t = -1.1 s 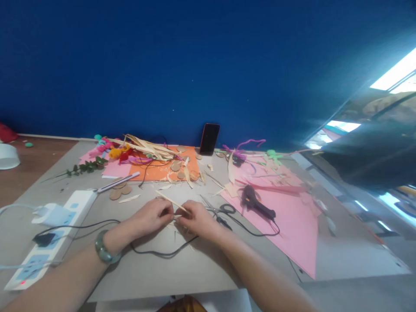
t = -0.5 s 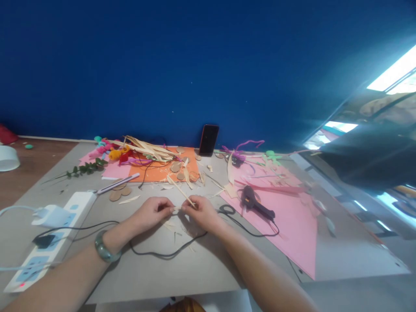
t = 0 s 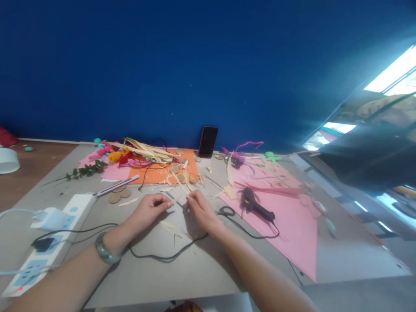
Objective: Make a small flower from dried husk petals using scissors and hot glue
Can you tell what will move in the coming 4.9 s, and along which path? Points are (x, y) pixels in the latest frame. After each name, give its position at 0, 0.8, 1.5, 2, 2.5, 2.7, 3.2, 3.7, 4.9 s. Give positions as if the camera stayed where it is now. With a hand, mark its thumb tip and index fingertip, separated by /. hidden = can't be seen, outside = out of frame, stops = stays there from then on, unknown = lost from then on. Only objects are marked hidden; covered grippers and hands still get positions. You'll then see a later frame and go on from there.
wooden stick with pink tip: (190, 199) (183, 212) (200, 197) (184, 213) (203, 198) (182, 211) (185, 214) (201, 200) (184, 214)
dried husk petal: (177, 198) (178, 207) (181, 200) (183, 206) (180, 199) (182, 203) (180, 207) (178, 199) (181, 207)
right hand: (189, 197)/(188, 203) (178, 204)/(187, 215) (197, 189)/(201, 201) (177, 206)/(182, 218) (197, 190)/(200, 202) (182, 206)/(185, 218) (178, 204)/(182, 222) (197, 187)/(198, 202) (179, 203)/(184, 222)

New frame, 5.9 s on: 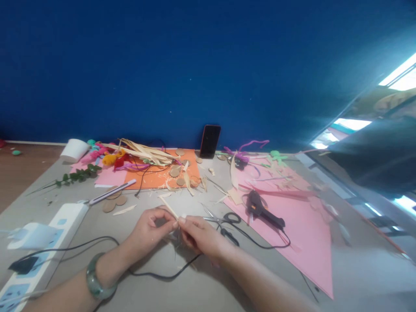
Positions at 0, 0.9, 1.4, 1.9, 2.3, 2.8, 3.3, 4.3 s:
wooden stick with pink tip: (183, 225) (201, 207) (194, 207) (196, 215) (198, 209) (183, 222) (184, 226) (202, 213)
dried husk petal: (181, 218) (162, 203) (162, 203) (162, 203) (162, 203) hidden hidden hidden
dried husk petal: (169, 243) (169, 243) (166, 242) (176, 226) (172, 221) (180, 218) (184, 218) (182, 213)
left hand: (178, 221)/(175, 228) (153, 198)/(153, 200) (164, 232)/(161, 236) (178, 231)/(174, 220) (172, 218)/(173, 220) (176, 217)/(172, 221) (178, 221)/(175, 227) (175, 217)/(171, 223)
right hand: (179, 217)/(187, 239) (195, 197)/(200, 214) (187, 207)/(197, 219) (183, 217)/(190, 223) (189, 205)/(195, 217) (177, 222)/(180, 223) (179, 216)/(183, 227) (195, 203)/(202, 211)

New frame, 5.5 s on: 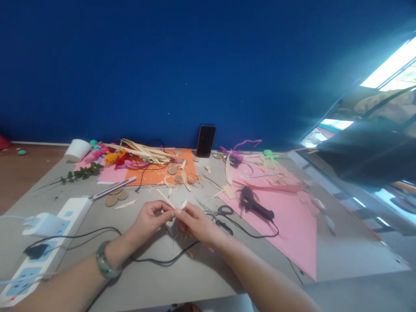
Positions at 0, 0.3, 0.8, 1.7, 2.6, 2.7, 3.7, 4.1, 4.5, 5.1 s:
wooden stick with pink tip: (183, 218) (184, 215) (183, 217) (181, 218) (205, 202) (197, 207) (193, 213) (184, 219) (183, 220) (186, 216)
right hand: (174, 211)/(175, 216) (178, 205)/(180, 215) (175, 209)/(177, 217) (171, 212)/(173, 218) (198, 189)/(199, 202) (191, 194)/(194, 206) (188, 199)/(195, 217) (174, 212)/(178, 225) (175, 207)/(182, 230) (175, 209)/(178, 218)

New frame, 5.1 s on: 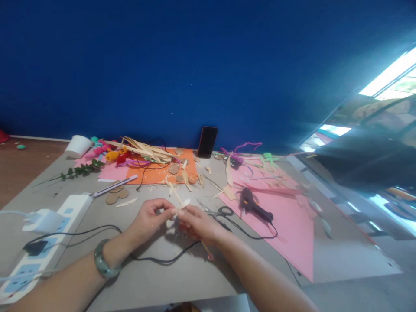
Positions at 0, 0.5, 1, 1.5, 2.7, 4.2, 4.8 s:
wooden stick with pink tip: (188, 216) (185, 221) (205, 205) (202, 206) (197, 208) (186, 219) (186, 217)
dried husk petal: (183, 205) (178, 212) (166, 199) (161, 196) hidden hidden hidden
dried husk petal: (170, 228) (170, 228) (170, 228) (170, 228) (180, 210) (181, 212) (185, 206)
left hand: (176, 210)/(174, 214) (175, 211)/(172, 218) (163, 198)/(160, 205) (157, 195)/(162, 189) (176, 217)/(174, 211) (179, 214)/(177, 219) (177, 212)/(174, 217)
right hand: (178, 208)/(180, 217) (178, 205)/(185, 226) (200, 186)/(203, 202) (196, 191)/(201, 208) (186, 206)/(191, 214) (180, 206)/(190, 228) (178, 220)/(180, 223)

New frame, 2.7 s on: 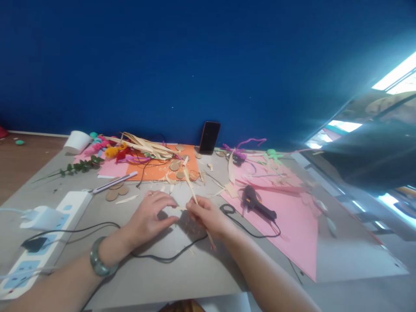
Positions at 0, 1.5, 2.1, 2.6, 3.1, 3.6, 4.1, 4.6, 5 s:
wooden stick with pink tip: (198, 206) (187, 217) (187, 216) (187, 219) (204, 205) (184, 218) (187, 217) (207, 204) (186, 216)
dried husk petal: (181, 208) (181, 210) (185, 204) (182, 210) (180, 199) (184, 205) (184, 206) (182, 199) (184, 204)
left hand: (177, 215)/(175, 209) (179, 212)/(178, 217) (178, 211)/(174, 215) (179, 213)/(177, 217) (173, 205)/(169, 209) (177, 211)/(173, 214) (178, 211)/(177, 214) (174, 205)/(172, 208) (177, 208)/(174, 212)
right hand: (186, 204)/(192, 212) (180, 204)/(190, 227) (178, 218)/(180, 222) (180, 207)/(193, 225) (198, 191)/(201, 208) (179, 209)/(178, 216) (181, 206)/(186, 216) (198, 191)/(204, 201) (178, 206)/(180, 213)

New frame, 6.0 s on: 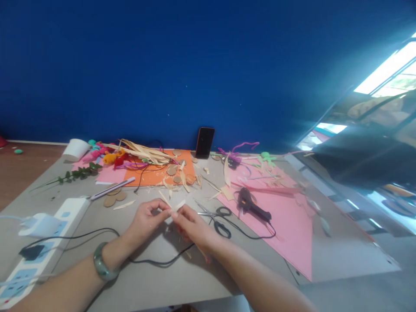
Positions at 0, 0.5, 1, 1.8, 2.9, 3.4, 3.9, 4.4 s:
wooden stick with pink tip: (182, 223) (189, 217) (196, 205) (180, 196) (186, 192) (180, 180) (172, 185) (203, 205)
dried husk petal: (179, 206) (177, 208) (162, 193) (165, 200) stops
left hand: (172, 211)/(169, 215) (171, 210)/(168, 213) (159, 197)/(158, 201) (159, 202)/(160, 205) (158, 205)/(160, 208) (158, 204)/(159, 208) (158, 203)/(159, 205) (161, 201)/(154, 207)
right hand: (172, 212)/(177, 219) (181, 202)/(188, 214) (185, 206)/(196, 209) (172, 200)/(173, 203) (178, 198)/(178, 199) (169, 183)/(175, 185) (164, 193)/(165, 190) (198, 213)/(198, 213)

